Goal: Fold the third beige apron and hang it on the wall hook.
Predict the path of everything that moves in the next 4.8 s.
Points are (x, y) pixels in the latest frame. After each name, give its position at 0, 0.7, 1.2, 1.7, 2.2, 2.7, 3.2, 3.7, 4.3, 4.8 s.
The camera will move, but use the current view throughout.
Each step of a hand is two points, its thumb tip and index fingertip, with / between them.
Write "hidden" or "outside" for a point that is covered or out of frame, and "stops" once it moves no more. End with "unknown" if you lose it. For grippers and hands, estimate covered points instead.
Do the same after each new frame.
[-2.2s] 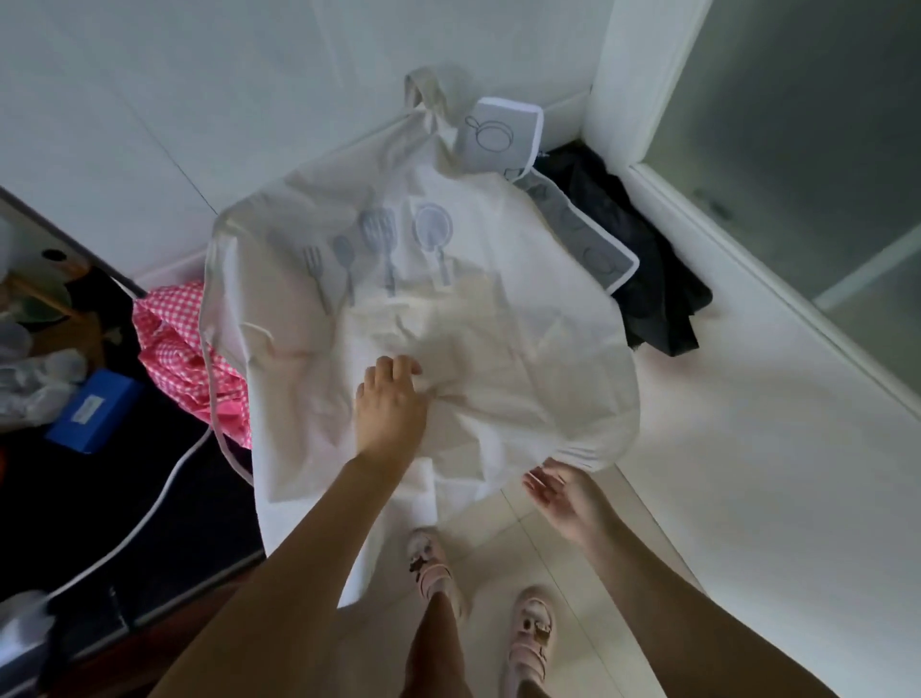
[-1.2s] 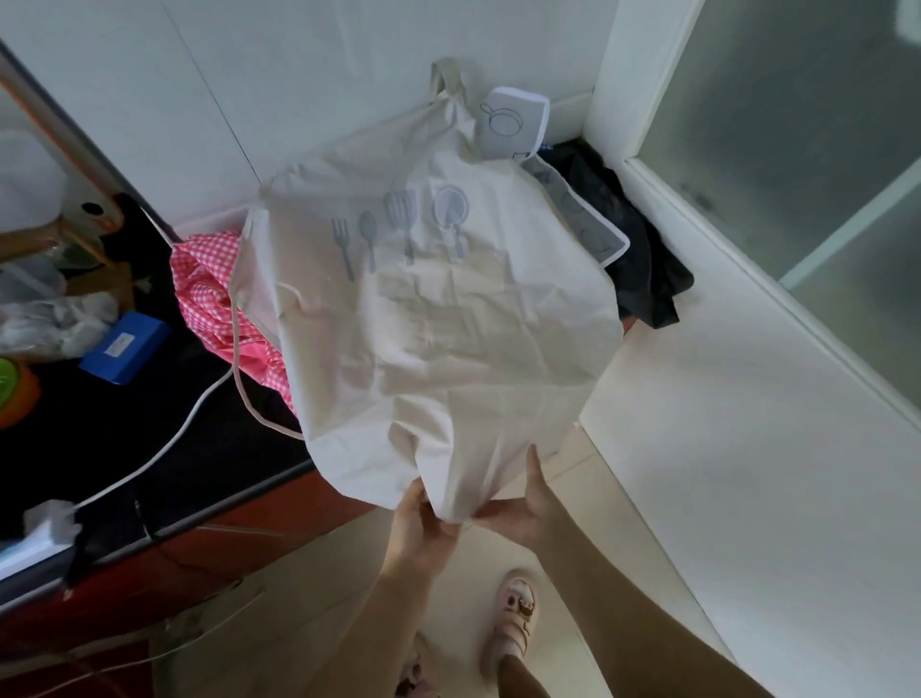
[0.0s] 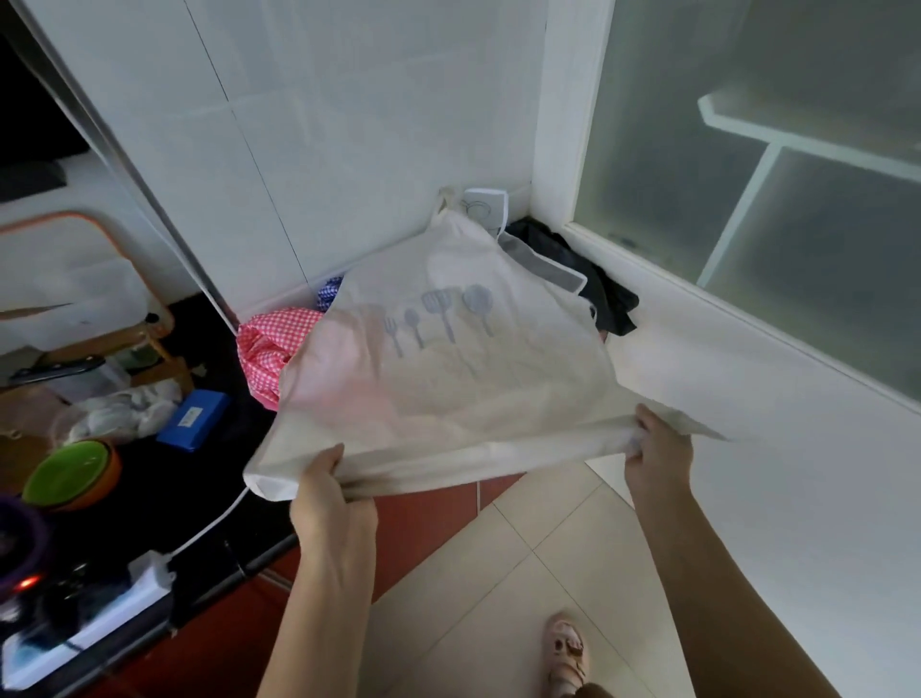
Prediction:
beige apron with utensil print: (453, 377) (452, 292) (432, 318) (436, 310) (450, 300) (462, 334) (469, 345) (467, 340) (452, 338) (460, 348)
left hand: (353, 444)/(336, 437) (287, 247)/(279, 251) (397, 290)/(349, 268) (447, 380)/(448, 344) (372, 427)/(398, 343) (471, 383)/(429, 356) (436, 280)/(419, 263) (417, 257)/(408, 262) (509, 415)/(479, 370) (419, 508)/(425, 403)
right hand: (636, 412)/(635, 404) (558, 185)/(588, 177) (469, 242)/(473, 231) (552, 360)/(562, 355) (569, 271)/(573, 269) (592, 311)/(584, 331) (569, 320)/(560, 335) (591, 298)/(590, 320) (588, 310)/(597, 321) (649, 327)/(655, 330)

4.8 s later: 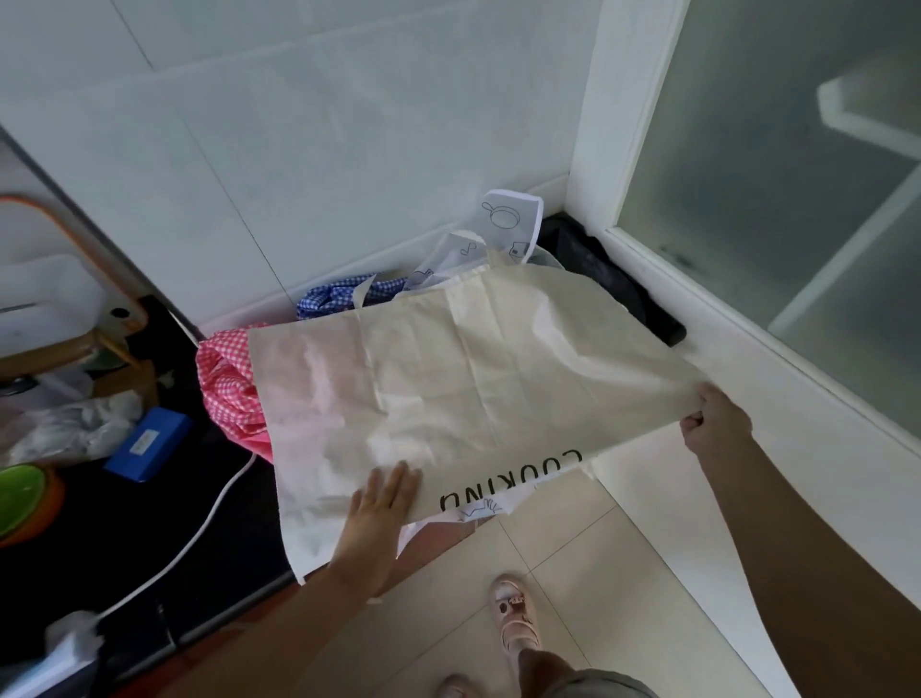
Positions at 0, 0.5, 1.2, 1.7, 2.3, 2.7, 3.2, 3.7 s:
beige apron with utensil print: (453, 396) (451, 443) (457, 447) (447, 446) (431, 439) (450, 423) (444, 427) (434, 442)
left hand: (384, 591)/(405, 461) (330, 567)/(373, 498) (342, 564)/(384, 498) (316, 552)/(363, 503) (270, 435)/(273, 436) (320, 347)/(325, 346) (366, 350)/(357, 335) (381, 468)/(380, 516)
right hand: (697, 390)/(705, 398) (682, 460)/(684, 483) (683, 450)/(677, 474) (586, 498)/(600, 477) (700, 451)/(691, 463) (659, 387)/(624, 404) (545, 506)/(571, 489) (526, 495)/(538, 464)

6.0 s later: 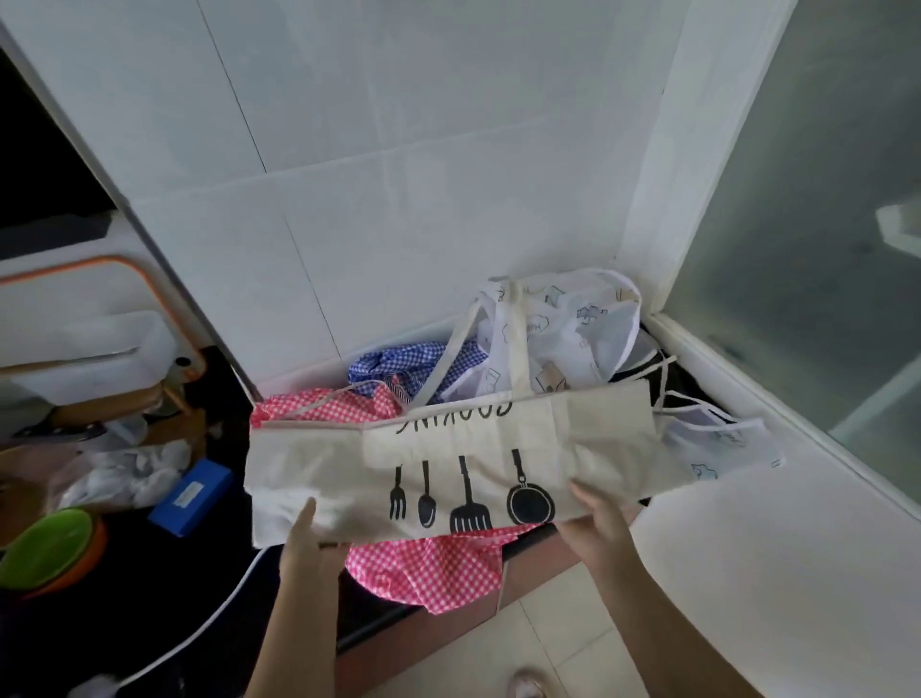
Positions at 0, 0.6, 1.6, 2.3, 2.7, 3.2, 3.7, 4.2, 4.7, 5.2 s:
beige apron with utensil print: (453, 468) (468, 472) (397, 507) (414, 453) (427, 424) (439, 421) (440, 421) (436, 429) (472, 453) (489, 464)
translucent white cartoon-print apron: (576, 345) (576, 345) (576, 345) (576, 345) (576, 345) (565, 291) (568, 272) (567, 316) stops
left hand: (319, 499)/(331, 526) (402, 479)/(402, 495) (132, 452)/(116, 483) (307, 396)/(323, 393) (434, 418)/(379, 373) (443, 417)/(411, 381) (453, 410)/(415, 378) (453, 425)/(431, 389) (496, 457)/(478, 413) (512, 476)/(485, 424)
right hand: (569, 481)/(567, 474) (590, 509)/(588, 491) (691, 464)/(643, 450) (516, 397)/(512, 402) (511, 371)/(506, 348) (525, 376)/(548, 337) (506, 358)/(522, 336) (507, 387)/(524, 375) (556, 414)/(585, 412) (610, 460)/(630, 459)

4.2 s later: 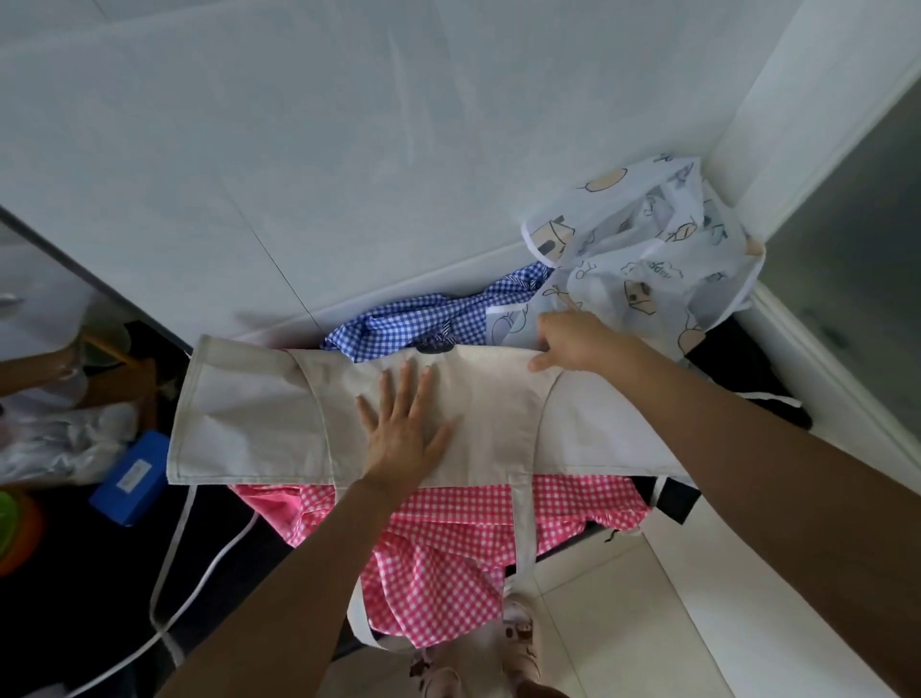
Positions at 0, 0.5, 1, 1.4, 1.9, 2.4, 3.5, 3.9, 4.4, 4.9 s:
beige apron with utensil print: (432, 417) (476, 456) (497, 471) (501, 488) (372, 479) (383, 437) (386, 440) (373, 446) (368, 448) (410, 441)
left hand: (454, 418)/(429, 364) (507, 464)/(487, 400) (523, 481)/(495, 411) (502, 479)/(499, 409) (353, 478)/(373, 403) (290, 418)/(289, 423) (310, 424)/(251, 391) (278, 424)/(279, 454) (257, 438)/(265, 438) (292, 448)/(276, 433)
right hand: (528, 367)/(552, 352) (592, 419)/(630, 420) (659, 496)/(684, 494) (643, 504)/(633, 478) (398, 365)/(376, 376) (448, 419)/(469, 369) (480, 431)/(497, 458) (424, 513)/(439, 424) (451, 500)/(459, 467) (498, 407)/(507, 428)

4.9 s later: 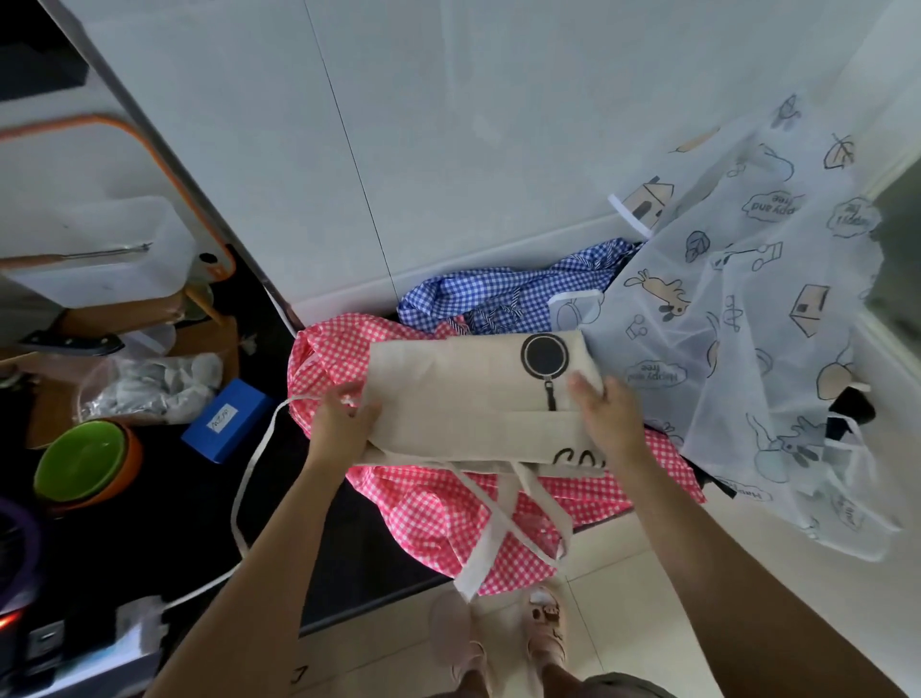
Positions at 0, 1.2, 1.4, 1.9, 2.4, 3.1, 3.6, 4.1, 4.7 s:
beige apron with utensil print: (482, 400) (513, 420) (516, 421) (510, 419) (512, 411) (513, 412) (511, 411) (517, 412) (512, 427)
left hand: (373, 400)/(355, 386) (388, 398)/(404, 393) (432, 380)/(434, 364) (384, 393)/(393, 393) (427, 410)/(448, 418) (419, 404)/(411, 419) (412, 403)/(427, 413) (430, 406)/(413, 430) (447, 449)/(472, 466)
right hand: (570, 373)/(574, 395) (452, 409)/(475, 427) (405, 440)/(405, 454) (487, 411)/(487, 420) (456, 400)/(442, 406) (433, 414)/(435, 413) (427, 426)/(427, 402) (437, 434)/(441, 424) (487, 468)/(487, 441)

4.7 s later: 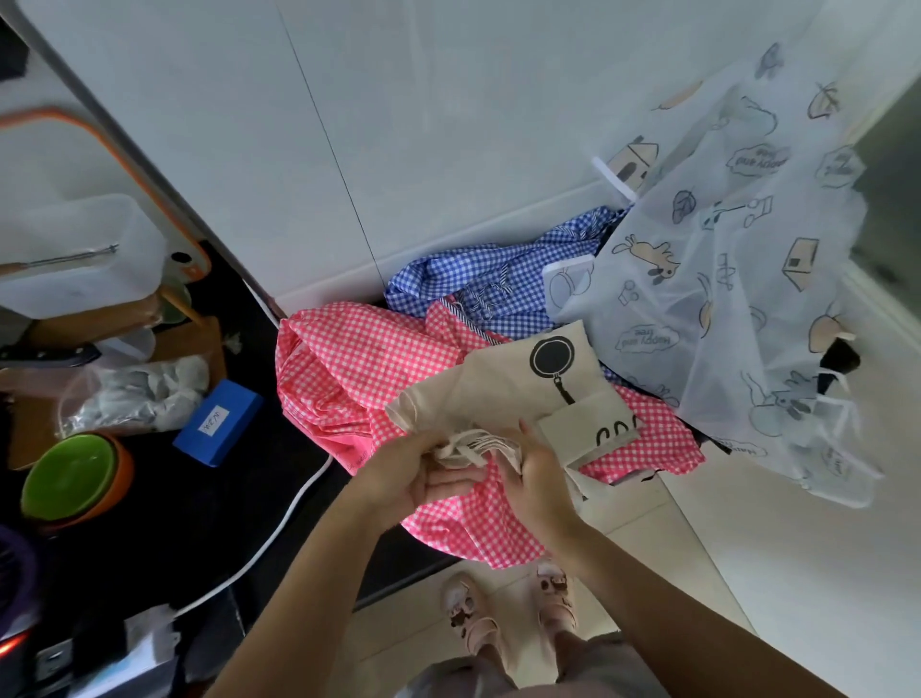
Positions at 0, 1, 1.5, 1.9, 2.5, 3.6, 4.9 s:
beige apron with utensil print: (511, 403) (553, 414) (562, 421) (561, 416) (566, 412) (592, 390) (593, 393)
left hand: (448, 431)/(475, 446) (519, 381)/(510, 398) (508, 390)/(512, 380) (505, 435)/(541, 390) (538, 373)/(514, 376) (592, 326)/(585, 303) (578, 296)/(616, 338)
right hand: (490, 446)/(487, 420) (602, 413)/(596, 445) (603, 442)/(625, 451) (553, 487)/(566, 431) (620, 420)/(619, 436) (573, 364)/(571, 355) (643, 353)/(589, 352)

